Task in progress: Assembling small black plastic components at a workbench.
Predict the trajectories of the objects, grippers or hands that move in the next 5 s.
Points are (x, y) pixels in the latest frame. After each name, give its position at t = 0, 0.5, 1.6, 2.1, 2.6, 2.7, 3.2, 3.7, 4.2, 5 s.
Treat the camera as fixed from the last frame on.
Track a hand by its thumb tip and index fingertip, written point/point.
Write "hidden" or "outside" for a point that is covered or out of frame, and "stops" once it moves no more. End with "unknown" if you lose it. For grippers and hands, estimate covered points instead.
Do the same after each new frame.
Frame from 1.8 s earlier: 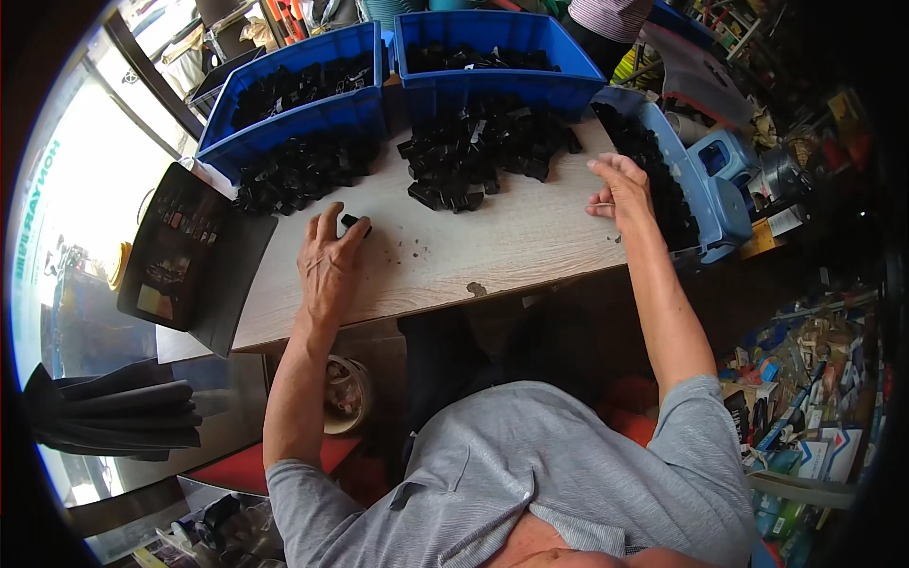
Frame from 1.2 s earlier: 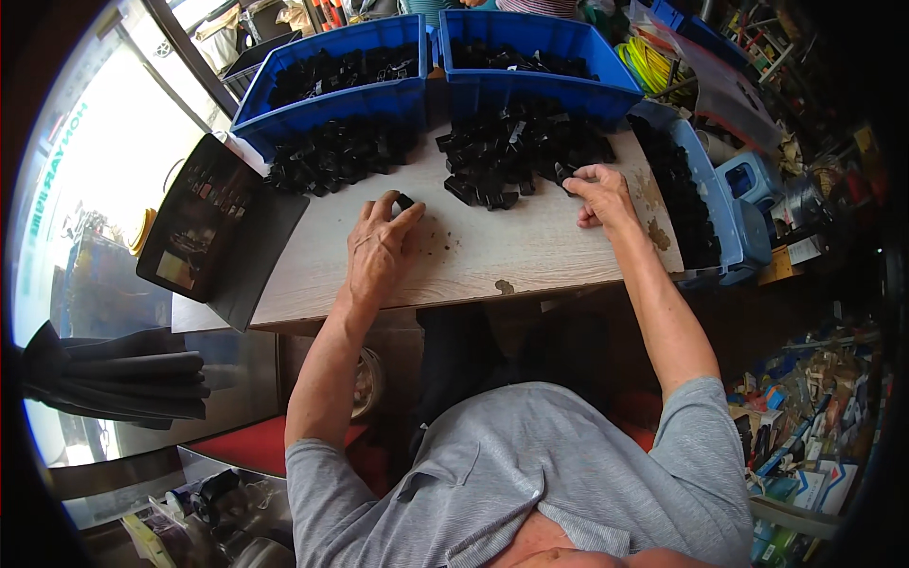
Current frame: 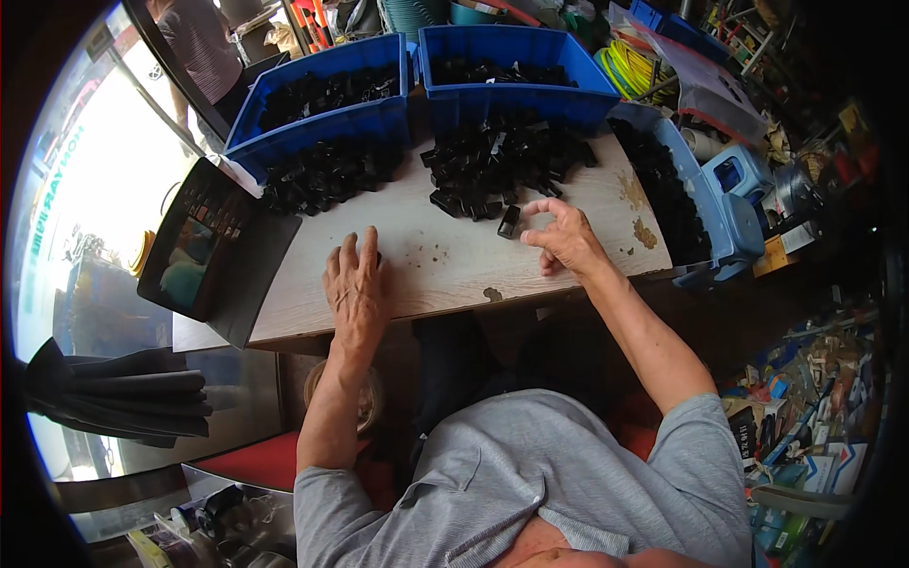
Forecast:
small black plastic insert: (378, 258) (403, 254) hidden hidden hidden hidden hidden hidden hidden hidden
black plastic housing: (508, 222) (510, 220) (516, 235) (511, 234) (524, 223) (539, 216) hidden hidden hidden hidden
small black plastic insert: hidden hidden hidden hidden hidden hidden (389, 205) (403, 209) (460, 237) (497, 236)
black plastic housing: hidden hidden hidden hidden hidden hidden hidden (535, 189) (513, 226) (504, 228)
left hand: (374, 267)/(372, 234) (397, 268)/(393, 248) (491, 266)/(508, 228) (490, 263)/(502, 230) (381, 167)/(373, 154) (368, 163)/(364, 154) (377, 208)/(376, 201) (393, 226)/(395, 202) (456, 248)/(453, 227) (489, 246)/(493, 226)
right hand: (522, 236)/(524, 218) (508, 241)/(509, 211) (513, 248)/(503, 234) (508, 248)/(501, 233) (522, 233)/(529, 223) (536, 225)/(544, 217) (609, 184)/(614, 186) (536, 199)/(550, 202) (526, 233)/(532, 219) (508, 246)/(502, 223)

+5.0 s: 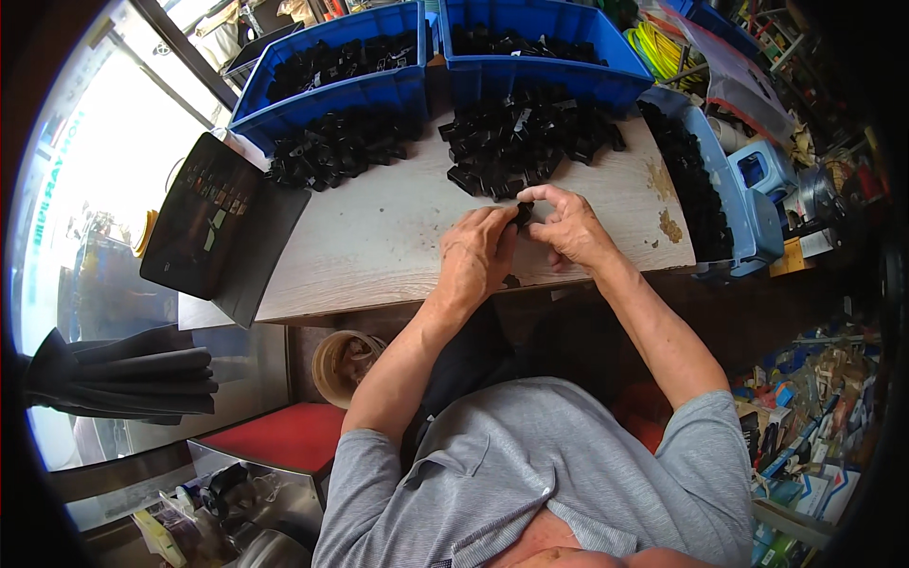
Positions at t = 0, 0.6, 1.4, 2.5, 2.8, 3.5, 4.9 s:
black plastic housing: (525, 210) (525, 208) (540, 219) (525, 212) (533, 207) (614, 172) hidden
small black plastic insert: hidden hidden hidden (397, 158) (388, 158) hidden (437, 211)
left hand: (509, 228)/(514, 208) (504, 227)/(512, 206) (507, 241)/(531, 210) (388, 154)/(381, 143) (395, 157)/(382, 147) (370, 194)/(371, 177) (430, 227)/(429, 204)
right hand: (528, 230)/(524, 205) (527, 227)/(523, 195) (534, 231)/(527, 215) (524, 225)/(529, 214) (527, 217)/(534, 207) (614, 178)/(618, 179) (518, 208)/(524, 198)

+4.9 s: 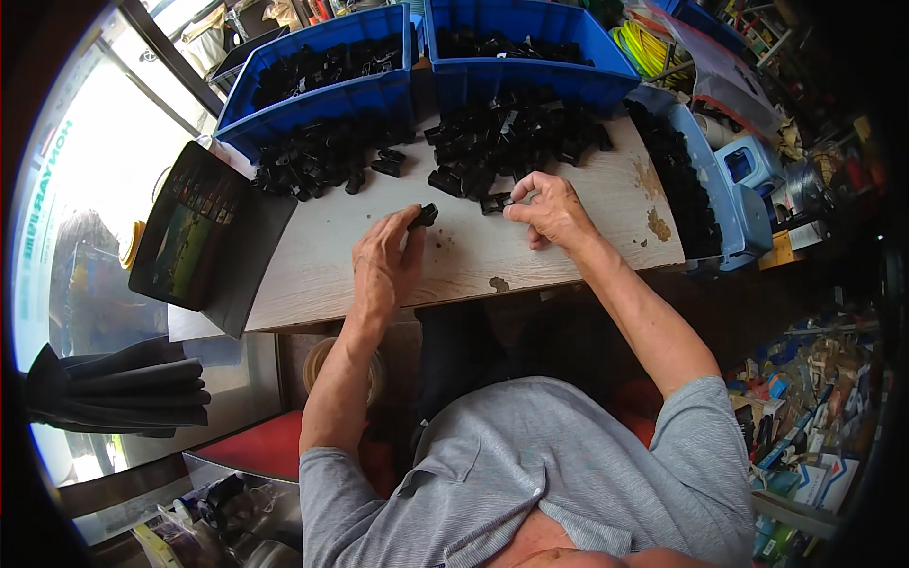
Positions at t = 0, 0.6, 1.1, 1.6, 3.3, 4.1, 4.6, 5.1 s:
small black plastic insert: hidden hidden hidden hidden (422, 207) (472, 198) hidden hidden
black plastic housing: hidden hidden hidden hidden (511, 201) (492, 210) (504, 207) (506, 211)
left hand: (418, 233)/(416, 209) (477, 212)/(488, 194) (478, 217)/(495, 199) (481, 232)/(490, 206) (422, 220)/(417, 211) (471, 211)/(461, 194) (489, 216)/(497, 199) (481, 237)/(497, 208)
right hand: (506, 211)/(512, 201) (511, 217)/(505, 198) (512, 220)/(503, 200) (502, 223)/(500, 205) (522, 208)/(530, 215) (506, 231)/(506, 221) (510, 222)/(502, 203) (505, 227)/(497, 207)

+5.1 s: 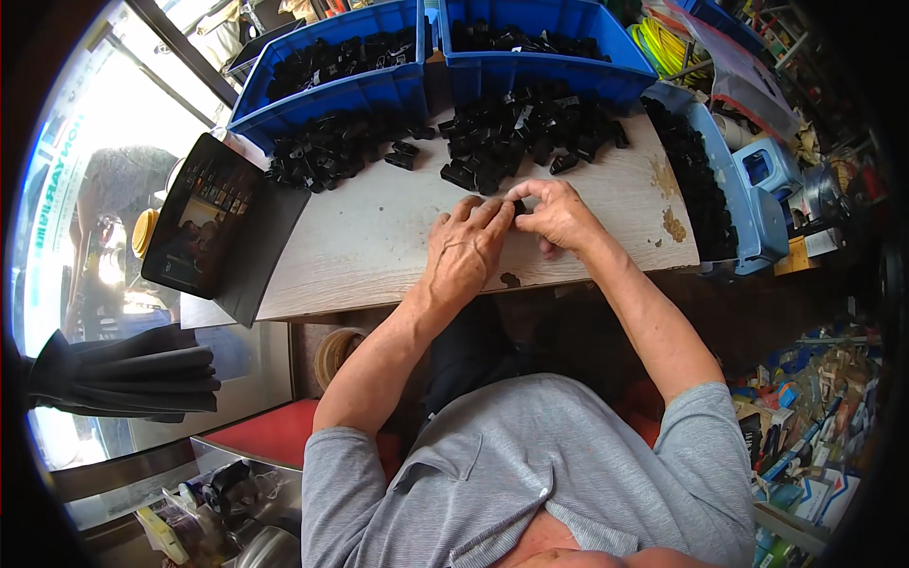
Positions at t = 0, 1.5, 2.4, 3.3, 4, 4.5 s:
small black plastic insert: hidden (422, 189) (497, 205) hidden hidden hidden
black plastic housing: hidden (557, 163) (514, 200) (513, 211) (587, 188) hidden
left hand: (495, 233)/(510, 204) (417, 202)/(413, 193) (499, 209)/(501, 189) (484, 236)/(502, 208) (459, 181)/(462, 166) (421, 151)/(432, 132)
right hand: (519, 223)/(511, 203) (554, 169)/(564, 162) (513, 207)/(516, 193) (507, 226)/(503, 209) (588, 194)/(594, 193) (656, 187)/(657, 184)

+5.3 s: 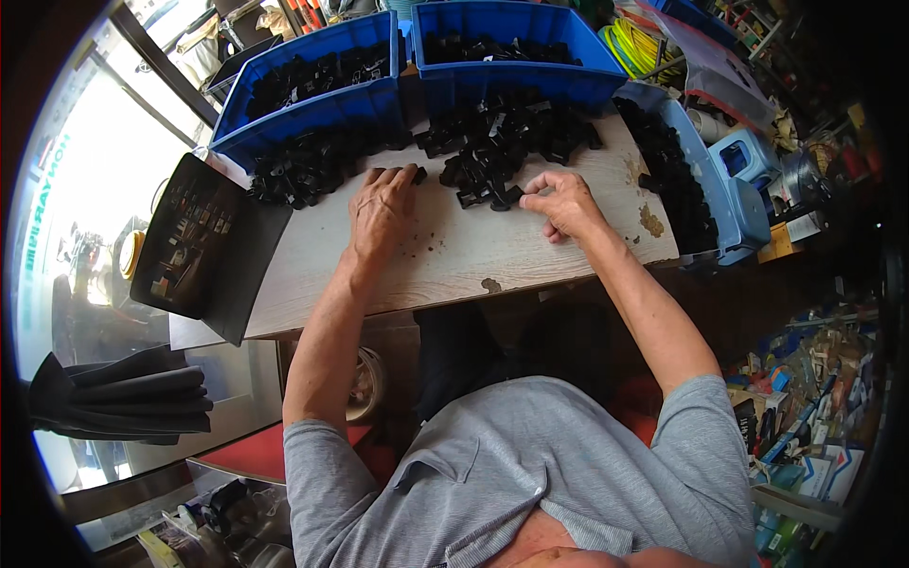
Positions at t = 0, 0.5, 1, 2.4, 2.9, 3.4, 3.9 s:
small black plastic insert: (419, 175) (449, 202) (458, 200) hidden hidden hidden hidden
black plastic housing: (510, 197) (505, 198) (492, 202) (484, 223) (490, 224) (512, 216) hidden
left hand: (410, 190)/(413, 167) (451, 216)/(441, 197) (466, 208)/(459, 192) (466, 234)/(479, 213) (464, 242)/(479, 220) (454, 214)/(451, 187) (408, 159)/(411, 139)
right hand: (522, 203)/(528, 194) (511, 212)/(512, 190) (503, 210)/(504, 195) (493, 234)/(485, 212) (486, 240)/(480, 219) (512, 227)/(519, 216) (619, 185)/(623, 183)

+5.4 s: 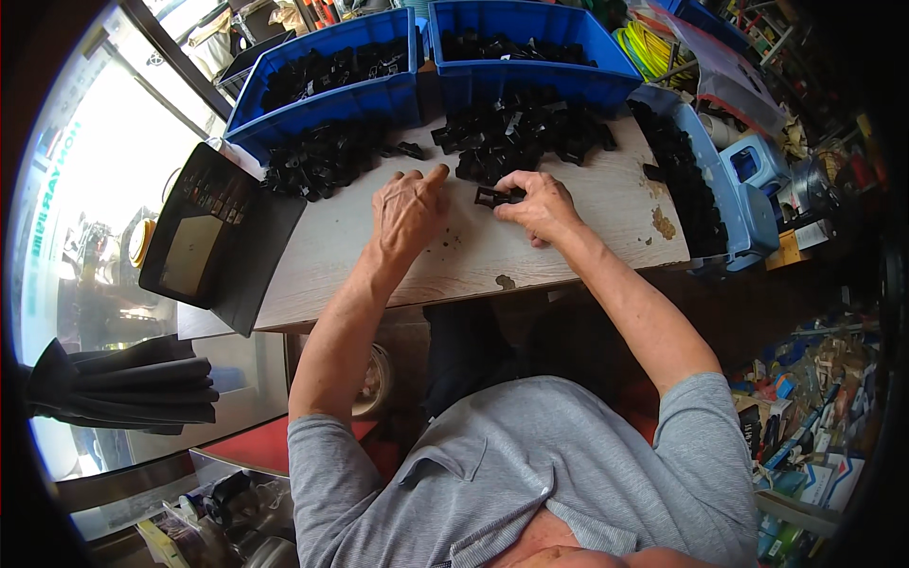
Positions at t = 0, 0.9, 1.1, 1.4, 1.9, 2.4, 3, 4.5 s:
small black plastic insert: hidden (455, 205) (491, 210) hidden hidden hidden hidden hidden
black plastic housing: (493, 197) (500, 213) (510, 212) (517, 211) (517, 210) (571, 185) hidden hidden
left hand: (437, 193)/(439, 177) (453, 220)/(451, 197) (480, 217)/(489, 197) (492, 216)/(506, 202) (485, 237)/(505, 207) (400, 163)/(411, 143) (416, 158)/(409, 156) (503, 217)/(525, 192)
right hand: (499, 212)/(501, 191) (503, 226)/(505, 212) (508, 228)/(504, 210) (513, 226)/(504, 206) (511, 228)/(505, 212) (572, 194)/(578, 190) (532, 186)/(540, 182) (530, 217)/(521, 198)

